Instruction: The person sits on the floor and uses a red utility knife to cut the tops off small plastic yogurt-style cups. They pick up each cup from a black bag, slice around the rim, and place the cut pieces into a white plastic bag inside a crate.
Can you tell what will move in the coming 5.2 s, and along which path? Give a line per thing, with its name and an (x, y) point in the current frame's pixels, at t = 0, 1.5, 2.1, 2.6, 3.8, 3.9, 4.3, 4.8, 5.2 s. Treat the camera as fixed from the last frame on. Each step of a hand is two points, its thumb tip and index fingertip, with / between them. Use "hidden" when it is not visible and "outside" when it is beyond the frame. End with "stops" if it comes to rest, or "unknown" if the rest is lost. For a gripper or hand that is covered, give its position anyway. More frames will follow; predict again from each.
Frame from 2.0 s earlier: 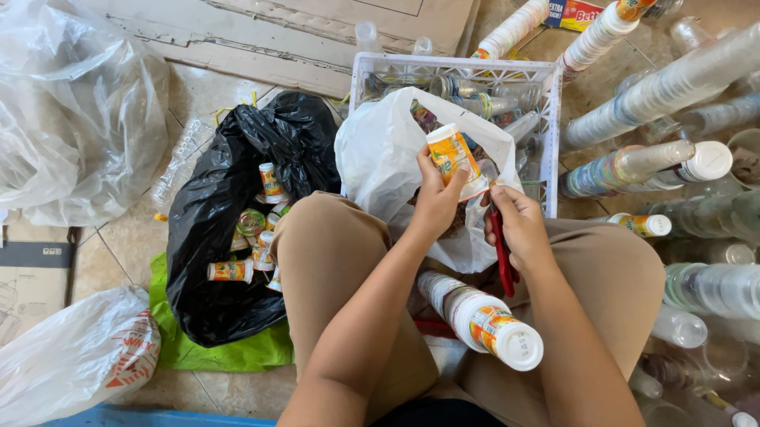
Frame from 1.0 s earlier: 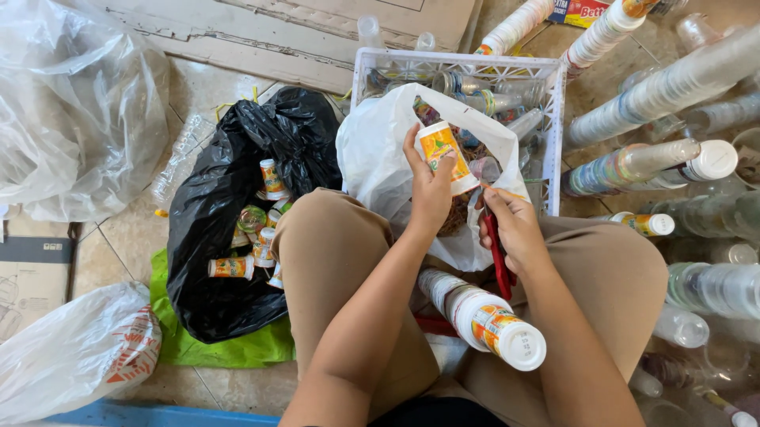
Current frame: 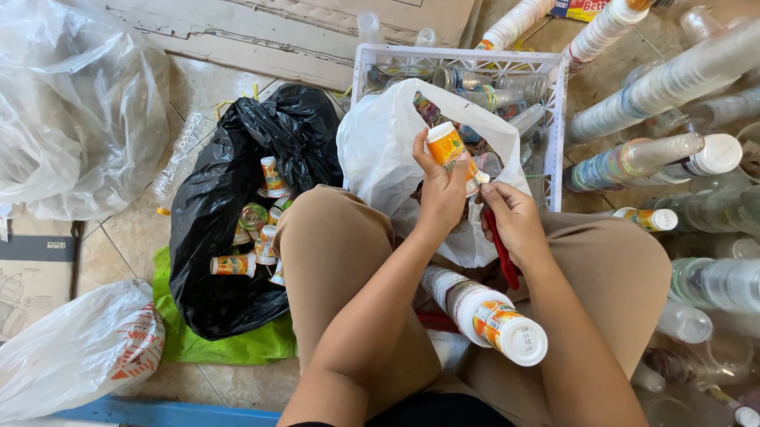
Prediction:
red utility knife: (496, 240) (507, 222) (501, 198) (511, 204) (509, 202) (515, 203) (512, 197) (530, 184) (515, 199)
white cup with orange label: (452, 157) (439, 151) (429, 149) (431, 147) (428, 154) (427, 155) (426, 157) (454, 201) (523, 324)
left hand: (463, 155)/(426, 128) (432, 150)/(405, 127) (426, 148)/(390, 132) (432, 153)/(390, 133) (428, 161)/(386, 140) (425, 162)/(384, 140) (427, 168)/(387, 143) (452, 229)/(387, 193) (511, 335)/(513, 300)
right hand: (486, 187)/(477, 202) (483, 200)/(484, 197) (495, 186)/(489, 162) (466, 193)/(471, 173) (472, 187)/(475, 168) (477, 186)/(479, 167) (482, 189)/(488, 171) (501, 172)/(504, 184) (490, 193)/(491, 186)

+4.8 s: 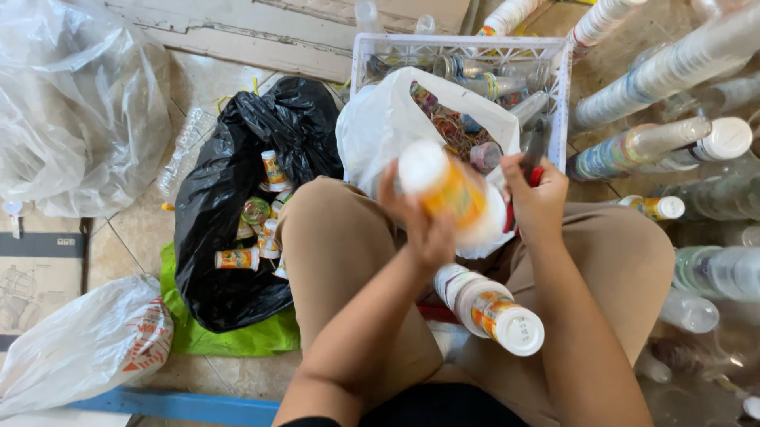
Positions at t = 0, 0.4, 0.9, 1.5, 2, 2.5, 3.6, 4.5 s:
red utility knife: (532, 176) (517, 191) (529, 207) (513, 202) (521, 197) (535, 194) (559, 191) (566, 187)
white cup with orange label: (451, 195) (525, 318) (517, 320) stops
white cup with green and red label: hidden hidden hidden (305, 258) (285, 262) (220, 280) (511, 174) (514, 173)
left hand: (450, 223)/(384, 188) (514, 329)/(515, 293) (283, 265)/(262, 247) (322, 250)/(301, 279) (299, 259)/(267, 266) (237, 273)/(209, 280) (523, 173)/(519, 135) (517, 164)/(515, 140)
right hand: (502, 164)/(505, 176) (491, 186)/(493, 179) (510, 196)/(512, 183) (501, 191)/(497, 183) (507, 190)/(502, 183) (521, 194)/(571, 154) (531, 171)/(539, 160) (532, 167)/(539, 160)

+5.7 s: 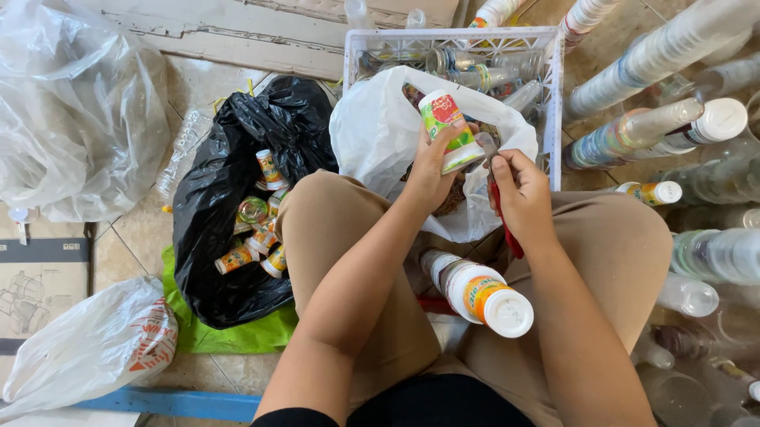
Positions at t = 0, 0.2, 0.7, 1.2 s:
left hand: (460, 124)/(444, 110) (459, 122)/(445, 110) (455, 121)/(427, 109) (453, 127)/(435, 116)

